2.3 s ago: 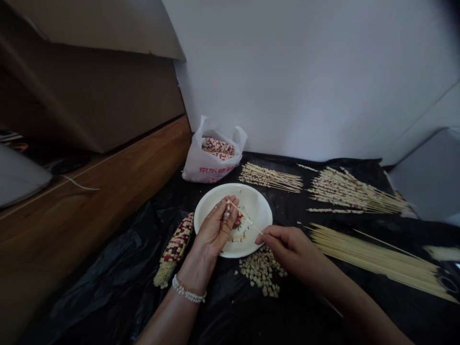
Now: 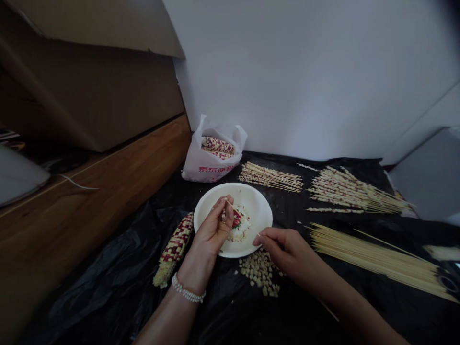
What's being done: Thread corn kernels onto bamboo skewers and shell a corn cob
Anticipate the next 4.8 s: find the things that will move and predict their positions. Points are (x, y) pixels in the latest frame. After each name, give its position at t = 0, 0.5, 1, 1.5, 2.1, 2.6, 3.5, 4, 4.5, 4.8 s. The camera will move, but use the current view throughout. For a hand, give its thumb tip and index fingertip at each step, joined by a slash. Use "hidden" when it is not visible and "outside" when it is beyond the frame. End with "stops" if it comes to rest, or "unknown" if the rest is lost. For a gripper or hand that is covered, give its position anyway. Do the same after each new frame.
bamboo skewer with kernels: (259, 235) (257, 236) (258, 236) (260, 231) (261, 227) (264, 225) (268, 220) stops
handful of corn kernels: (226, 214) (226, 215) (229, 215) (242, 223) (235, 215) hidden hidden hidden (223, 218) (228, 218)
left hand: (225, 203)/(224, 195) (225, 202)/(227, 196) (228, 201)/(229, 196) (244, 207)/(248, 203) (222, 199)/(241, 198) (239, 213)/(245, 202) (261, 249)/(256, 251) (256, 232)/(243, 248) (227, 208)/(227, 204) (228, 206)/(238, 202)
right hand: (260, 239)/(257, 255) (257, 239)/(256, 256) (257, 239)/(254, 255) (259, 234)/(261, 251) (263, 230)/(258, 245) (266, 226)/(262, 240) (262, 225)/(263, 228) (261, 225)/(263, 230) (265, 221)/(263, 232) (264, 223)/(257, 230)

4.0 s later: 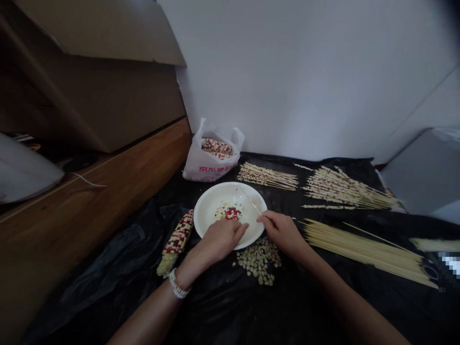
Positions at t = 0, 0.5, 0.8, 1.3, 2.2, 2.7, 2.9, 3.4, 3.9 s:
bamboo skewer with kernels: (262, 215) (261, 213) (259, 213) (269, 234) (261, 240) stops
left hand: (250, 224)/(239, 239) (224, 204)/(224, 200) (225, 202)/(236, 199) (232, 205)/(233, 195) (234, 205)/(235, 194) (232, 203)/(234, 195) (233, 203)/(234, 195) (234, 204)/(235, 196) (236, 204)/(238, 198)
right hand: (255, 218)/(258, 223) (259, 214)/(257, 224) (257, 215)/(252, 223) (267, 234)/(260, 247) (260, 241)/(253, 253) stops

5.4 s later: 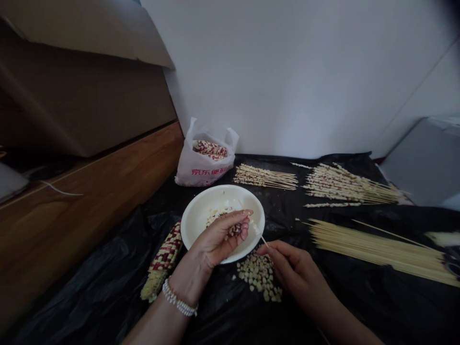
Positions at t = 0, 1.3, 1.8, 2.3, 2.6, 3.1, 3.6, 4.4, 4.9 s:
bamboo skewer with kernels: (266, 243) (263, 246) (262, 249) (261, 250) stops
handful of corn kernels: (234, 230) (220, 219) (220, 218) (219, 220) (220, 221) (222, 222) stops
left hand: (249, 216)/(249, 211) (221, 205)/(223, 196) (227, 210)/(228, 194) (225, 208)/(224, 195) (225, 205)/(226, 196) (228, 206)/(229, 198) stops
right hand: (267, 249)/(256, 258) (263, 252)/(254, 264) (262, 254)/(254, 265) (262, 256)/(253, 266) (261, 255)/(253, 267) (261, 255)/(253, 267) (262, 257)/(251, 266) (262, 258)/(253, 274) (262, 258)/(250, 268)

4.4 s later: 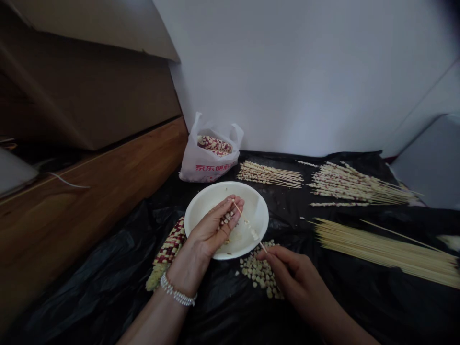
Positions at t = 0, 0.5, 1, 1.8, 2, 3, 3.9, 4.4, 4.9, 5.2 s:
bamboo skewer with kernels: (264, 249) (265, 249) (266, 248) (268, 246) (270, 242) (269, 244) (265, 248) stops
handful of corn kernels: (226, 218) (227, 218) (231, 219) (238, 224) (239, 222) (228, 214) (226, 217) (229, 216) stops
left hand: (232, 203)/(233, 195) (233, 202)/(234, 195) (236, 204)/(238, 198) (247, 209)/(248, 204) (242, 206)/(247, 202) (229, 205)/(238, 196) (234, 208)/(234, 194) (236, 206)/(236, 194) (232, 203)/(232, 193) (233, 204)/(233, 193)
right hand: (267, 255)/(257, 271) (266, 255)/(254, 264) (267, 253)/(255, 260) (268, 253)/(256, 258) (272, 249)/(259, 253) (272, 251)/(259, 255) (266, 254)/(255, 262) (266, 255)/(256, 266) stops

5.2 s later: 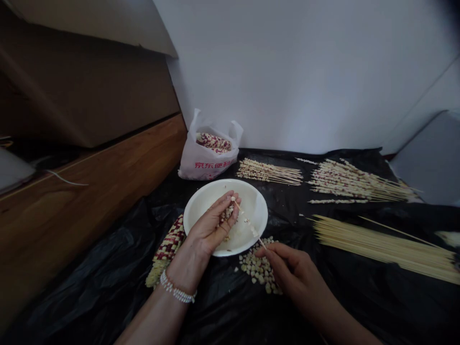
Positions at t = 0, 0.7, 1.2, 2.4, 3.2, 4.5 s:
bamboo skewer with kernels: (264, 246) (263, 247) (263, 247) (265, 243) (264, 244) (271, 226)
handful of corn kernels: (227, 212) (226, 213) (226, 213) (238, 220) (234, 217) (255, 229)
left hand: (231, 201)/(232, 190) (230, 200)/(230, 191) (231, 199)/(231, 191) (244, 206)/(243, 199) (240, 202)/(241, 196) (262, 210)/(262, 208)
right hand: (264, 252)/(254, 262) (264, 254)/(253, 263) (264, 253)/(253, 264) (265, 248)/(255, 256) (265, 250)/(256, 260) (272, 228)/(264, 239)

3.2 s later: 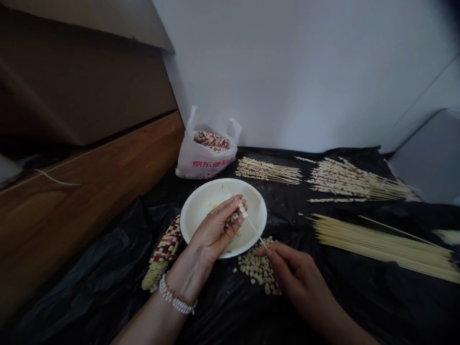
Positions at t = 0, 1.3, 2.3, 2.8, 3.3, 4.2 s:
bamboo skewer with kernels: (264, 244) (271, 226) (269, 237) (274, 239) (278, 241) (272, 247)
handful of corn kernels: (233, 218) (254, 229) (253, 237) (225, 214) (226, 210) (223, 206)
left hand: (239, 202)/(240, 196) (262, 210)/(262, 208) (269, 227)/(270, 222) (223, 202)/(234, 196) (225, 206)/(232, 192) (226, 210)/(230, 190)
right hand: (265, 251)/(255, 261) (272, 228)/(263, 240) (268, 243)/(259, 254) (273, 240)/(263, 253) (279, 240)/(275, 259) (273, 250)/(268, 267)

